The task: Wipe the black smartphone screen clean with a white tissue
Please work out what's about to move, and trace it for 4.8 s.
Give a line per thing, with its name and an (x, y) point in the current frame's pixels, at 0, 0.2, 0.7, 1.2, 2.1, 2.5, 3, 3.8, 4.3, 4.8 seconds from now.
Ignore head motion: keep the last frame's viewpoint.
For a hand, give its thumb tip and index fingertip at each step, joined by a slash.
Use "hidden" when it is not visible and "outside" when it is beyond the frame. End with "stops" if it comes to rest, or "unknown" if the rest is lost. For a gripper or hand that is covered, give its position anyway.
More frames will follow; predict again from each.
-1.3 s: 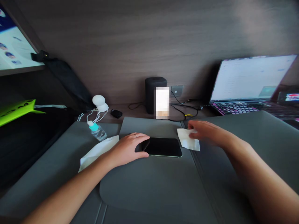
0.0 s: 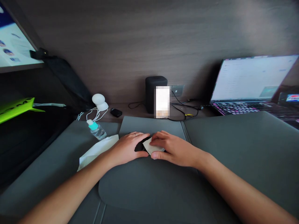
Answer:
small folded white tissue: (153, 146) (158, 148) (156, 143) (162, 150) (159, 146) (155, 150) (163, 150) (157, 151) (153, 149) (153, 151)
right hand: (155, 156)/(151, 148) (156, 150)/(157, 151) (155, 154)/(156, 150) (157, 151)/(159, 151) (158, 155)/(159, 150) (159, 154)/(153, 150) (163, 148)/(157, 150) (157, 148)/(152, 152) (152, 144)/(148, 148) (153, 146)/(149, 150)

